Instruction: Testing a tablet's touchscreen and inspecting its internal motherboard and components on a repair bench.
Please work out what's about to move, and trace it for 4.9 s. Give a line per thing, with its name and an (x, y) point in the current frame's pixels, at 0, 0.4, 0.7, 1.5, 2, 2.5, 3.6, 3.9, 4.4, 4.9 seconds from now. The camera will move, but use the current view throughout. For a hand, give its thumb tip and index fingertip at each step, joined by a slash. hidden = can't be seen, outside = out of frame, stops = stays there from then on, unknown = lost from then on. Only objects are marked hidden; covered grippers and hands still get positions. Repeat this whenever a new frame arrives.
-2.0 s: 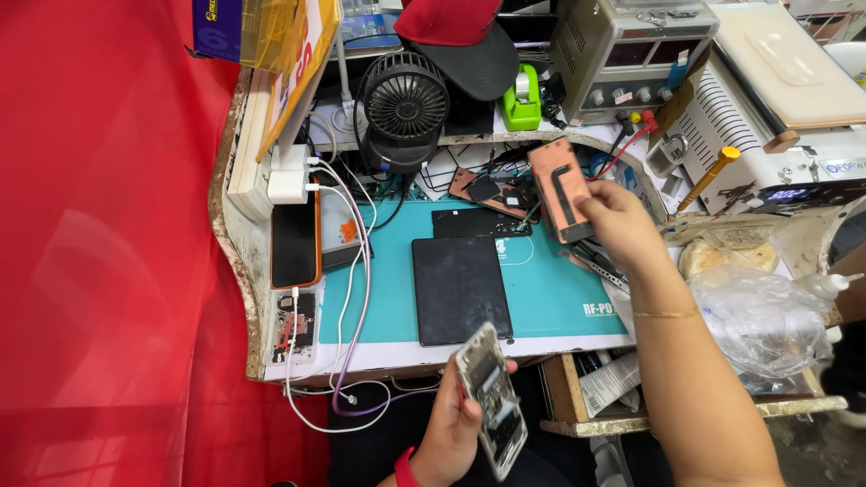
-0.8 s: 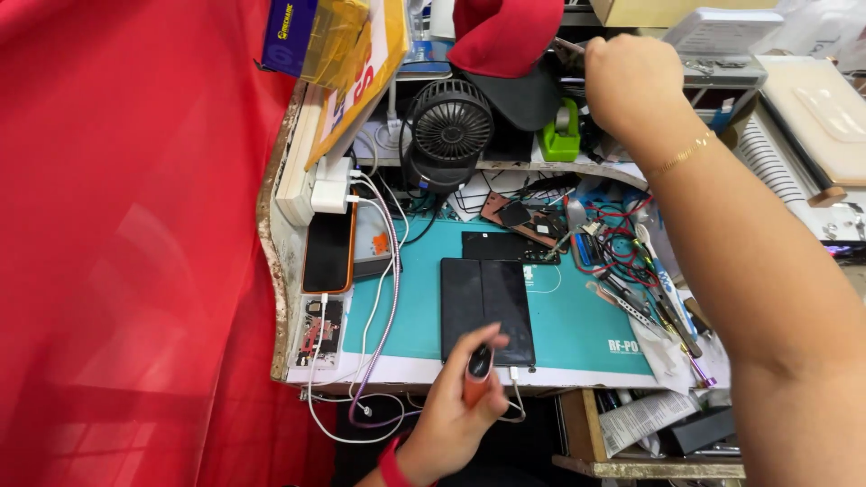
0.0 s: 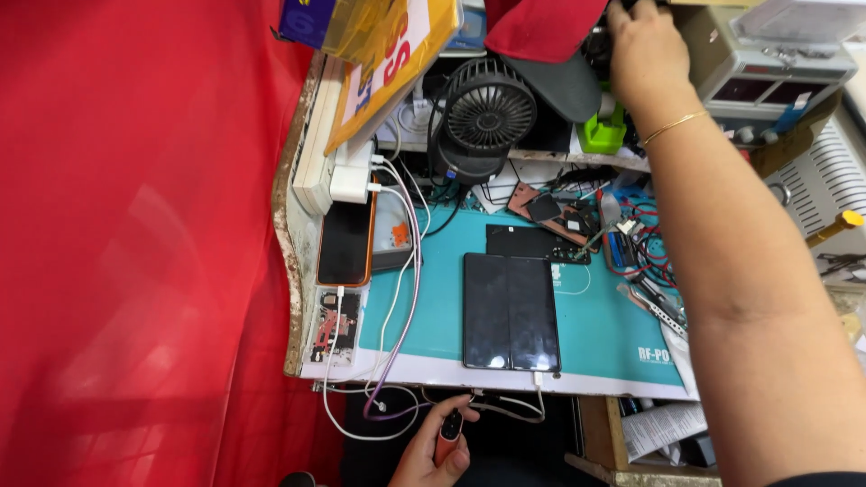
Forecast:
small orange device with black tip: (448, 438) (455, 458) (464, 461) (422, 450) (443, 442) stops
left hand: (464, 451)/(468, 400) (479, 462)/(480, 418) (492, 473)/(492, 433) (444, 449)/(426, 463) (463, 441)/(444, 450) stops
right hand: (624, 45)/(609, 34) (612, 235)/(579, 211) (551, 351)/(535, 315) (588, 320)/(570, 297) (583, 332)/(563, 327) (564, 349)/(541, 335) (574, 325)/(565, 293) (587, 317)/(576, 284) (556, 368)/(529, 359) (554, 365)/(529, 356)

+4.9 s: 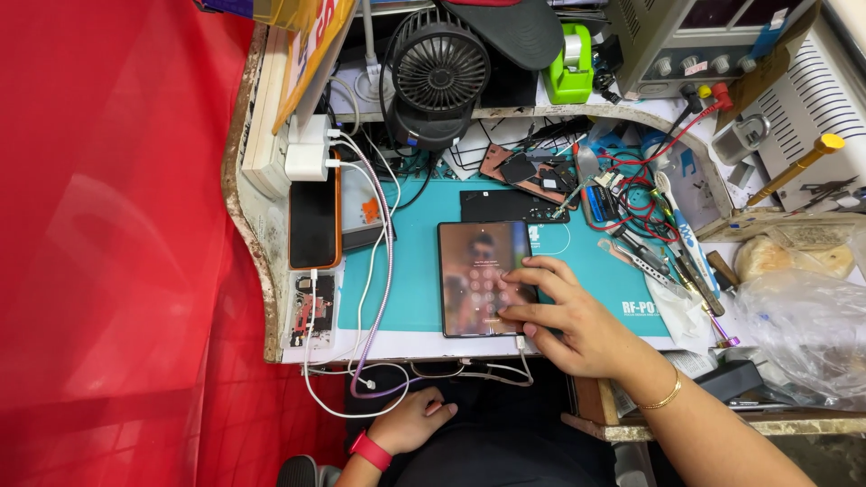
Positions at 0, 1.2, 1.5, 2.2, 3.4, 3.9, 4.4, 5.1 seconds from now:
right hand: (526, 326)/(501, 318) (522, 329)/(498, 322) (525, 326)/(500, 316) (524, 328)/(498, 315) (507, 315)/(488, 283) (517, 309)/(499, 276) (520, 313)/(492, 300) (526, 297)/(497, 281)

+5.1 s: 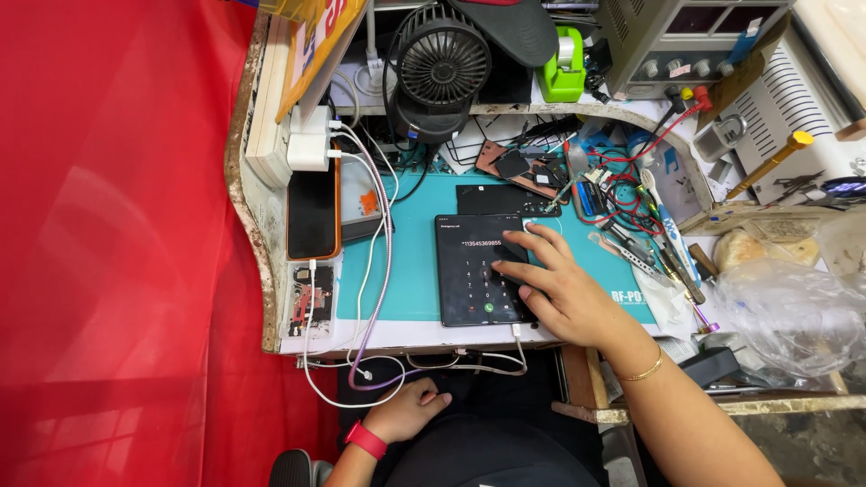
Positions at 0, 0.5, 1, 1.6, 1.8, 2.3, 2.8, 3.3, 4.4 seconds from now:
right hand: (524, 285)/(496, 270) (511, 301)/(481, 288) (526, 288)/(494, 285) (524, 296)/(493, 301) (523, 295)/(494, 300) (526, 285)/(498, 278) (515, 312)/(496, 254) (516, 308)/(500, 250) (565, 240)/(561, 216)

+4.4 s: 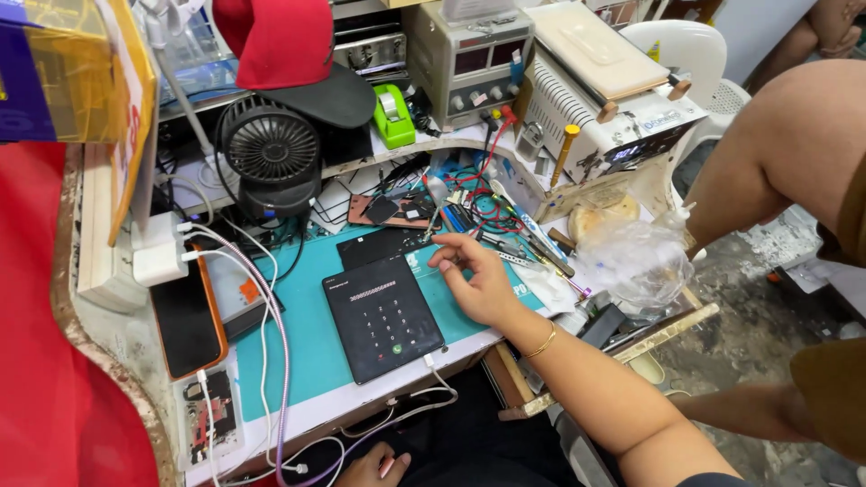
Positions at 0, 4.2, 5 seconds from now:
left hand: (408, 454)/(389, 466) (543, 467)/(553, 468) (559, 360)/(556, 335)
right hand: (444, 262)/(433, 243) (563, 195)/(529, 191) (567, 190)/(536, 186)

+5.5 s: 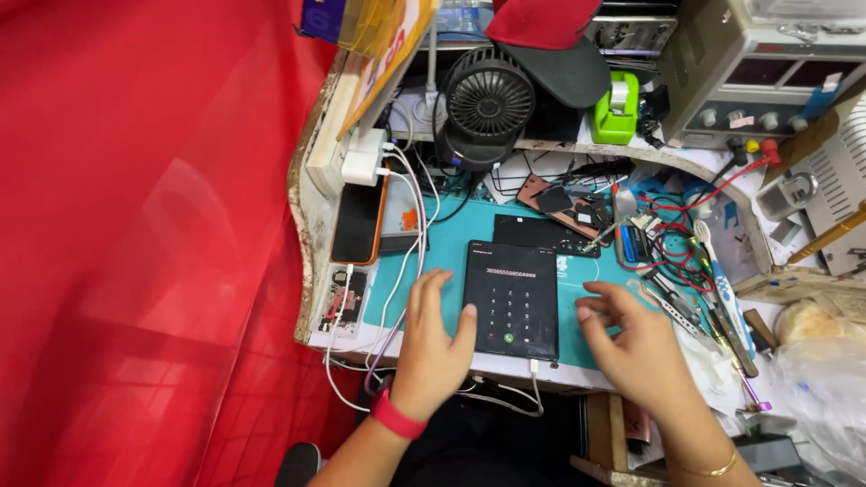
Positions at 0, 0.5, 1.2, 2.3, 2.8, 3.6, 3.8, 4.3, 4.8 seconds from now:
black foldable tablet with exposed internals: (510, 300) (513, 301) (533, 251) (550, 230) (539, 230) (501, 231) (524, 243) (555, 238) (555, 249)
left hand: (470, 308)/(456, 277) (476, 279)/(465, 247) (475, 230)/(461, 192) (496, 204)/(502, 181) (540, 253)/(492, 184) (448, 196)/(551, 194) (465, 200)/(523, 207) (540, 264)/(543, 247) (537, 274)/(540, 254)
right hand: (588, 315)/(585, 290) (567, 327)/(570, 288) (577, 312)/(571, 285) (590, 280)/(582, 249) (572, 303)/(576, 262) (567, 294)/(553, 279) (565, 300)/(550, 289) (605, 284)/(595, 275) (608, 290)/(597, 281)

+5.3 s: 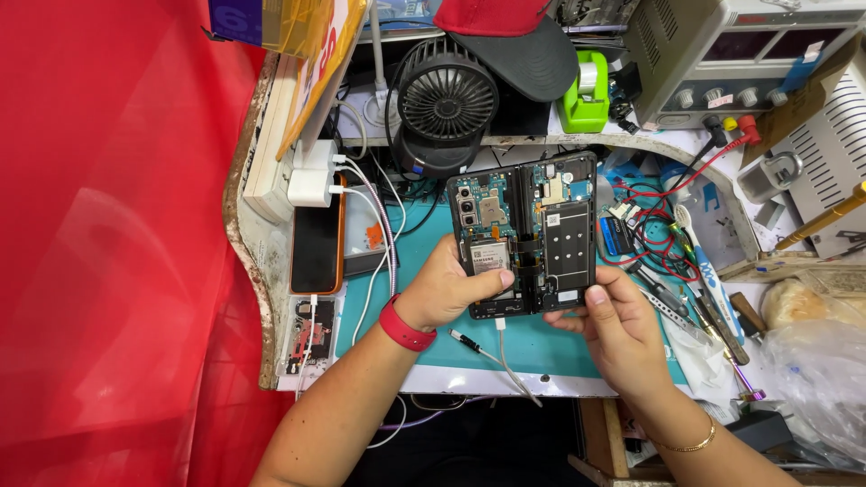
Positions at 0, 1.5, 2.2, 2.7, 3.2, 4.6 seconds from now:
black foldable tablet with exposed internals: (525, 235) (517, 209) (532, 244) (533, 243) (520, 216) (497, 206)
white and purple charging cable: (533, 398) (560, 391) (547, 401) (547, 401) (575, 408) (502, 428)
left hand: (514, 274)/(513, 259) (509, 250)/(521, 221) (519, 272)/(533, 245) (531, 280)/(542, 243) (519, 268)/(530, 239) (480, 237)/(485, 205)
right hand: (590, 294)/(573, 279) (541, 315)/(543, 289) (606, 282)/(581, 268) (614, 278)/(588, 260) (551, 309)/(554, 302) (518, 399)/(494, 404)

